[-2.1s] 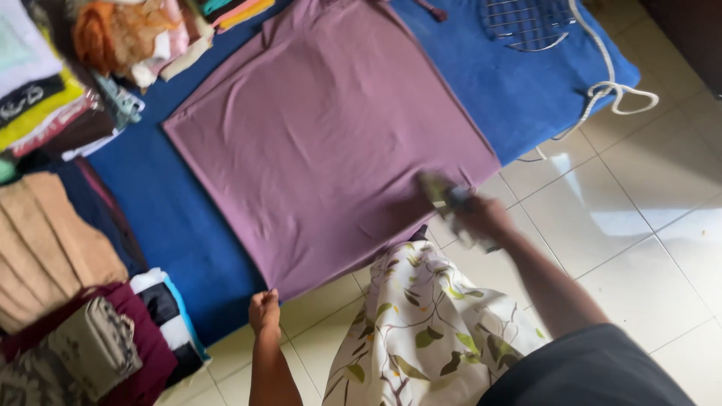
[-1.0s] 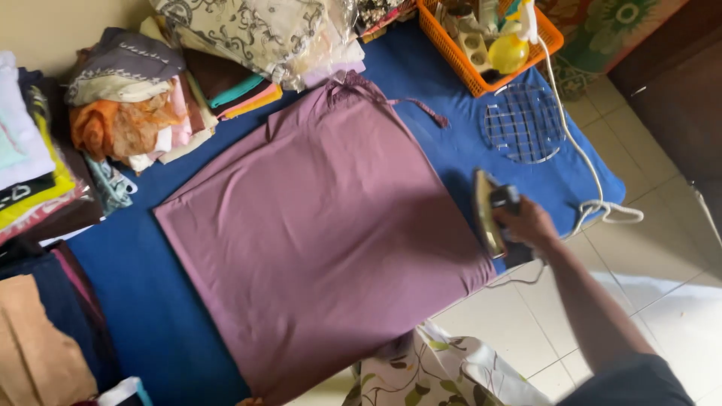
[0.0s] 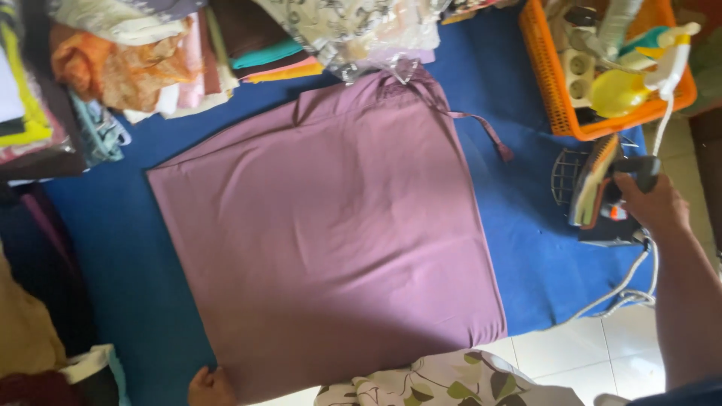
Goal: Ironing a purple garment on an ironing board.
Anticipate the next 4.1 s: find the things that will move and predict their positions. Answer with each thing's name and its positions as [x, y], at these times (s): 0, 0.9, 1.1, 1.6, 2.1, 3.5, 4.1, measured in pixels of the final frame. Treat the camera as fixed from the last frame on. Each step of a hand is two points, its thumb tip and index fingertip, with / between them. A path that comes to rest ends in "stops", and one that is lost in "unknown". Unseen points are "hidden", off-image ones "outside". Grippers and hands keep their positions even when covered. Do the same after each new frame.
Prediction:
purple garment with lace: [333, 231] [325, 202] [318, 194] [315, 186] [340, 226] [359, 258] [356, 258]
clothes iron: [609, 189] hidden hidden hidden [598, 145] stops
left hand: [216, 383]/[201, 386] [178, 176]/[145, 172] [168, 165]/[144, 162] [157, 156]/[152, 153] [192, 281]/[185, 272] [230, 255]/[220, 260] [236, 261]/[216, 256]
right hand: [618, 180]/[642, 191] [392, 76]/[412, 60] [382, 72]/[405, 58] [382, 64]/[392, 51] [461, 198]/[467, 188] [425, 185]/[433, 182] [422, 181]/[422, 159]

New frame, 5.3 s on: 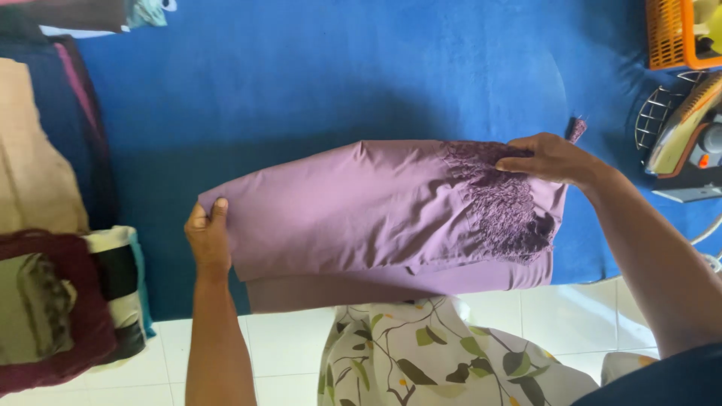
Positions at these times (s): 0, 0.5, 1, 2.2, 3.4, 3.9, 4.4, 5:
purple garment with lace: [389, 223] [494, 399] [460, 345] [383, 99] [374, 132] [395, 92] [394, 103] [385, 109]
clothes iron: [688, 135] [688, 135] [688, 135] [688, 135] [688, 135] [681, 219] [595, 193] [496, 123]
left hand: [224, 200]/[227, 200] outside unknown
right hand: [504, 168]/[505, 162] [696, 363]/[677, 332] unknown

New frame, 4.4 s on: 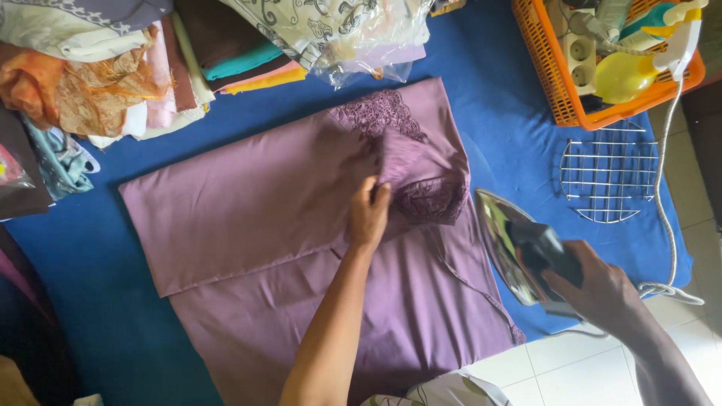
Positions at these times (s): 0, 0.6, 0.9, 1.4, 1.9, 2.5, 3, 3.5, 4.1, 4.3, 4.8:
purple garment with lace: [322, 254] [316, 259] [311, 258] [315, 259] [326, 280] [322, 276] [302, 286] [295, 281] [303, 288] [299, 284] [285, 288]
clothes iron: [525, 254] [427, 210] [452, 206] [460, 155] [367, 187] [243, 230] [237, 230] [228, 222] [281, 180] [284, 177] [309, 239]
left hand: [388, 187]/[385, 183] [338, 202]/[335, 190] [334, 203]/[330, 190] [369, 210]/[369, 206] [236, 309]/[230, 301] [188, 309]/[192, 310] [182, 314]/[188, 314] [183, 314]/[188, 313] [182, 309]/[185, 311] [180, 311]/[180, 310] [179, 283]/[145, 269]
right hand: [547, 275]/[563, 248] [445, 224]/[441, 201] [461, 212]/[468, 195] [461, 150]/[481, 136] unknown

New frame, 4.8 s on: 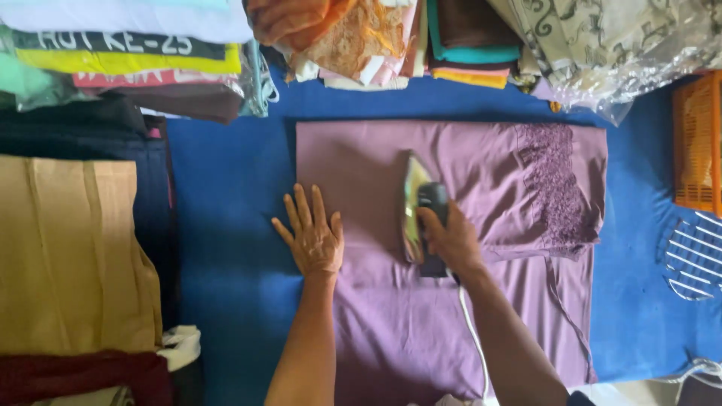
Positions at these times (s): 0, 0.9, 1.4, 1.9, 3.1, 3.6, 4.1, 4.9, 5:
clothes iron: [426, 217] [478, 162] [517, 167] [543, 179] [550, 175] [547, 204] [503, 331] [457, 326] [438, 326]
left hand: [337, 213]/[313, 187] [334, 216]/[311, 189] [335, 216]/[312, 190] [336, 213]/[312, 187] [327, 214]/[299, 190] [317, 227]/[288, 204] [330, 317]/[302, 305] [334, 394]/[324, 390] [335, 405]/[329, 399]
right hand: [421, 213]/[432, 214] [476, 152]/[483, 155] [520, 155]/[526, 164] [554, 178]/[567, 167] [557, 166]/[580, 160] [550, 215]/[569, 205] [505, 346]/[517, 328] [449, 326]/[470, 318] [430, 329]/[447, 312]

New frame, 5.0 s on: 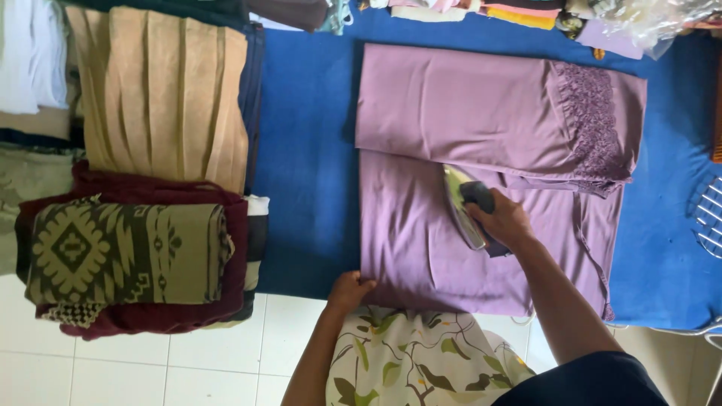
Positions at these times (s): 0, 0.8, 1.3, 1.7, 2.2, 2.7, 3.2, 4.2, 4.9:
clothes iron: [474, 210] [421, 202] [397, 241] [391, 285] [390, 196] [468, 260] [501, 253] [652, 228] [596, 284]
left hand: [375, 281]/[368, 279] [375, 314]/[368, 313] [380, 314]/[376, 312] [379, 314]/[374, 310] [366, 311]/[362, 305] [382, 298]/[381, 278] [411, 309]/[407, 264] [419, 305]/[423, 263] [401, 300]/[369, 282]
right hand: [467, 208]/[483, 200] [424, 209]/[439, 195] [402, 256]/[408, 234] [386, 296]/[394, 284] [384, 185]/[399, 182] [467, 265]/[479, 258] [503, 253]/[510, 246] [656, 227]/[670, 223] [600, 298]/[602, 280]

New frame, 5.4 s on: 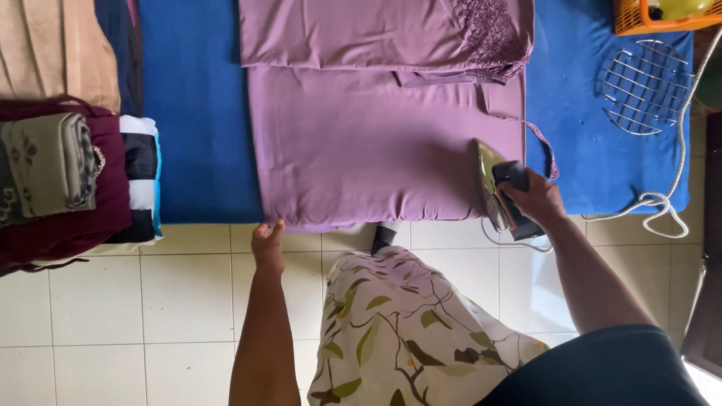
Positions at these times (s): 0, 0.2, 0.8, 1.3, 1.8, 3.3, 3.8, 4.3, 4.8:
purple garment with lace: [386, 101] [388, 107] [406, 112] [404, 115] [416, 112] [426, 107] [419, 105] [396, 88] [396, 88]
clothes iron: [505, 192] [474, 198] [464, 191] [373, 249] [388, 172] [308, 244] [324, 152] [382, 127] [518, 155]
left hand: [282, 223]/[267, 224] [282, 233]/[276, 237] [290, 251]/[287, 252] [300, 262]/[296, 266] [307, 269]/[303, 269] [319, 274]/[317, 269] [310, 272]/[309, 273] [281, 246]/[277, 240] [320, 206]/[295, 182]
right hand: [495, 195]/[507, 183] [470, 204]/[480, 190] [455, 192]/[468, 183] [378, 264]/[373, 245] [377, 173]/[392, 159] [313, 259]/[312, 237] [324, 155]/[334, 132] [378, 123]/[398, 114] [515, 146]/[530, 148]

